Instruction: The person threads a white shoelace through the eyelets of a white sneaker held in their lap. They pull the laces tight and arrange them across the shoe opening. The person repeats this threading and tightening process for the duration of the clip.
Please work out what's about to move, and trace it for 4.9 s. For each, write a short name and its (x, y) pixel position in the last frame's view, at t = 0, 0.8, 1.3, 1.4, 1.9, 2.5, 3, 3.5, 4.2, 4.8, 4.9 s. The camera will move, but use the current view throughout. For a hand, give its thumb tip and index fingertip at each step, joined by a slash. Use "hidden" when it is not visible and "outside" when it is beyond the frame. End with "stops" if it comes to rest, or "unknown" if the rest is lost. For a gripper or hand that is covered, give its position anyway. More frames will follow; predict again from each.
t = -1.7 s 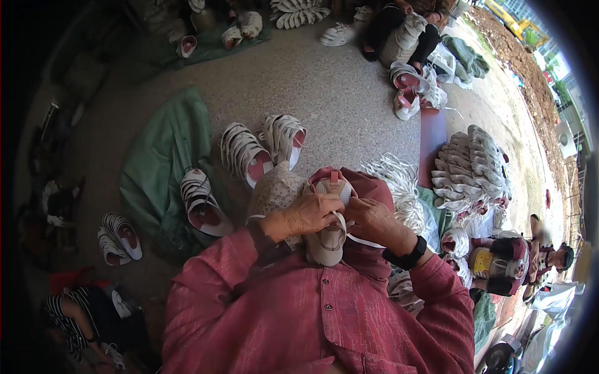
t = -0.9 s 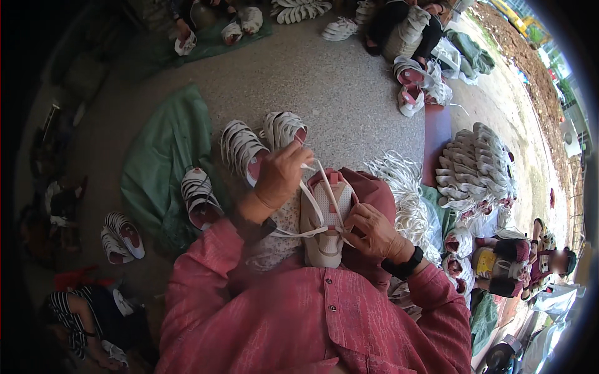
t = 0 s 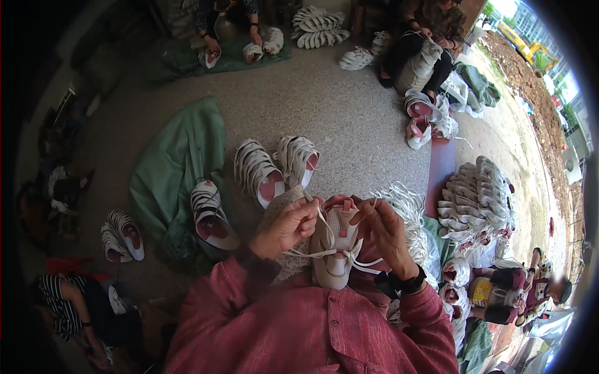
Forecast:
white sneaker with pink trim: (336, 245) (336, 248) (338, 246) (339, 236) (338, 239) (340, 242) (339, 244) (337, 243) (335, 260) (335, 242) (335, 242)
white shoelace: (337, 251) (350, 253) (345, 253) (358, 254) (410, 210) (424, 200) (366, 232) (358, 228) (356, 256) (335, 247) (335, 248)
left hand: (313, 201)/(323, 201) (343, 215)/(350, 217) (340, 228)/(344, 222) (341, 263)/(350, 251) (335, 290)/(345, 279) (342, 263)/(347, 244) (363, 228)/(355, 243) (357, 199)/(357, 216) (390, 224)/(383, 249) (197, 215)/(208, 215) (205, 220)/(215, 224)
right hand: (367, 208)/(359, 210) (350, 213)/(345, 203) (362, 197)/(356, 200) (374, 190)/(367, 199) (522, 104)/(515, 104) (564, 178)/(566, 174) (345, 286)/(340, 282) (329, 278)/(323, 274) (341, 278)/(333, 270) (489, 247)/(487, 240) (486, 257)/(484, 250)

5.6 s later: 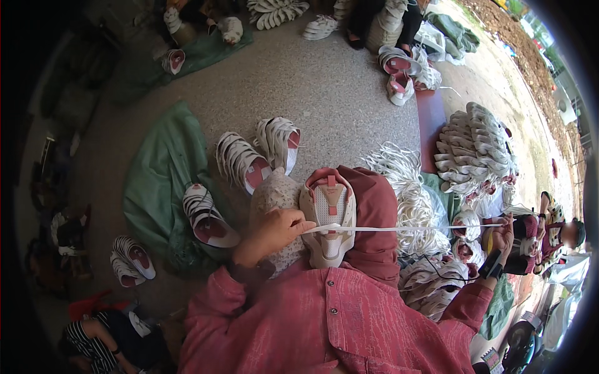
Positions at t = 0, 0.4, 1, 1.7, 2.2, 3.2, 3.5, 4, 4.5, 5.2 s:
white shoelace: (360, 228) (360, 229) (362, 232) (338, 228) (337, 227) (338, 221) (335, 227) (348, 222) (339, 230) (344, 233)
left hand: (311, 225)/(301, 228) (325, 238)/(320, 219) (333, 225)/(331, 222) (298, 230)/(301, 221) (320, 236)/(323, 225) (324, 218)/(314, 208) (296, 230)/(284, 241) (328, 218)/(331, 208) (340, 221)/(341, 217) (340, 223)/(342, 219)
right hand: (511, 219)/(510, 212) (518, 215)/(516, 207) (525, 224)/(524, 214) (409, 206)/(404, 198) (358, 237)/(356, 231) (373, 209)/(380, 211) (383, 221)/(390, 226) (389, 205)/(392, 183) (356, 230)/(354, 229) (351, 230)/(347, 210)

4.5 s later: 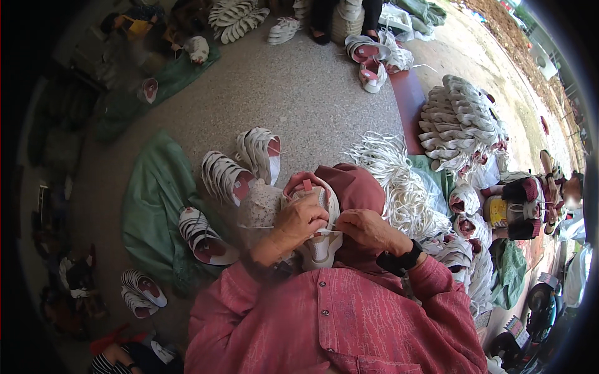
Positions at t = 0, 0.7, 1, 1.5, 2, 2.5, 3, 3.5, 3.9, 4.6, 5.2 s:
white shoelace: (326, 231) (331, 233) (332, 233) (332, 234) (303, 212) (299, 219) (310, 224) (298, 212) (309, 213) (319, 224) (303, 232)
left hand: (324, 222)/(325, 218) (325, 224)/(326, 220) (326, 225)/(327, 219) (329, 224)/(328, 219) (224, 168)/(221, 169) (198, 215)/(193, 206) (299, 222)/(286, 213) (262, 182)/(262, 188) (226, 225)/(250, 216) (212, 220)/(221, 213) (131, 266)/(133, 261)
right hand: (342, 228)/(341, 228) (338, 229)/(330, 210) (336, 229)/(334, 213) (340, 229)/(337, 215) (337, 220)/(337, 214) (345, 213)/(336, 206) (332, 214)/(327, 206) (327, 221)/(325, 215) (399, 190)/(398, 206) (422, 216)/(425, 215) (370, 203)/(367, 199)

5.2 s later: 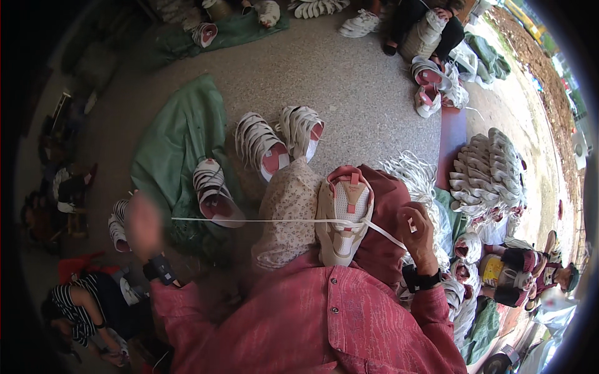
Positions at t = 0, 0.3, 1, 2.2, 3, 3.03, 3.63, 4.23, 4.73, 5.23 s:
white shoelace: (335, 222) (327, 215) (339, 227) (336, 227) (328, 232) (329, 231) (333, 229) (361, 224) (372, 216) (370, 214)
left hand: (135, 196)/(140, 191) (277, 188)/(281, 192) (332, 221)/(326, 221) (331, 225)/(327, 211) (333, 229)/(329, 209) (334, 229)/(330, 210) (321, 222)/(332, 207) (337, 237)/(340, 220) (339, 232)/(330, 228) (350, 231)/(362, 220)
right hand: (401, 217)/(401, 212) (356, 221)/(354, 216) (344, 236)/(342, 226) (341, 220)/(335, 213) (340, 226)/(332, 216) (340, 227)/(332, 217) (344, 225)/(338, 218) (393, 183)/(396, 190) (487, 190)/(487, 193) (499, 195)/(496, 188)

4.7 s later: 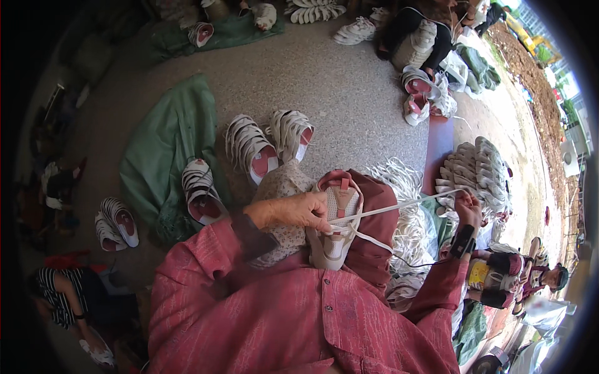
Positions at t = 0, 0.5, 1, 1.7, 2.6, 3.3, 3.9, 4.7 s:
white sneaker with pink trim: (337, 220) (334, 218) (338, 216) (338, 216) (327, 217) (323, 218) (329, 220) (322, 219)
white shoelace: (359, 218) (357, 217) (344, 225) (352, 218) (400, 289) (345, 223) (344, 223) (351, 228)
left hand: (328, 233)/(319, 229) (338, 232)/(350, 222) (294, 216)/(310, 197) (302, 200)/(305, 195) (343, 218)/(331, 214) (187, 187)/(185, 196) (342, 206)/(346, 201) (345, 217)/(348, 215)
right hand: (471, 193)/(471, 196) (483, 198)/(480, 191) (472, 230)/(472, 222) (478, 220)/(468, 217) outside (493, 237)/(492, 234) (364, 219)/(363, 217) (360, 222)/(362, 214)

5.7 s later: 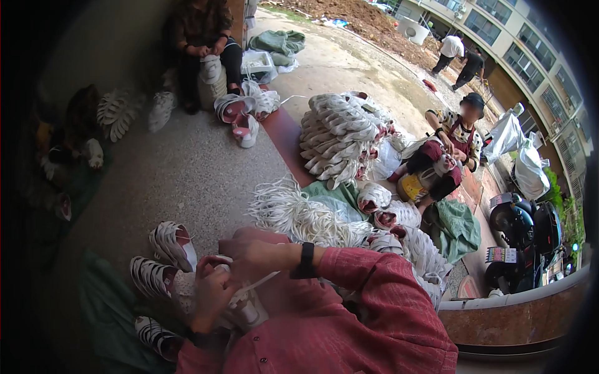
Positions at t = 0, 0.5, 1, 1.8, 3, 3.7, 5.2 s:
white shoelace: (255, 285) (236, 295) (245, 292) (215, 291) (233, 295) (239, 289) (221, 291)
left hand: (236, 285)/(233, 282) (164, 281)/(162, 281) (240, 285)/(237, 280) (127, 301)/(118, 287) (234, 290)/(233, 279) (239, 287)/(232, 280) (176, 266)/(180, 264)
right hand: (246, 279)/(240, 274) (242, 282)/(237, 277) (252, 282)/(245, 276) (243, 275)/(237, 275) (243, 293)/(248, 291) (255, 264)/(254, 269) (229, 274)/(224, 270)

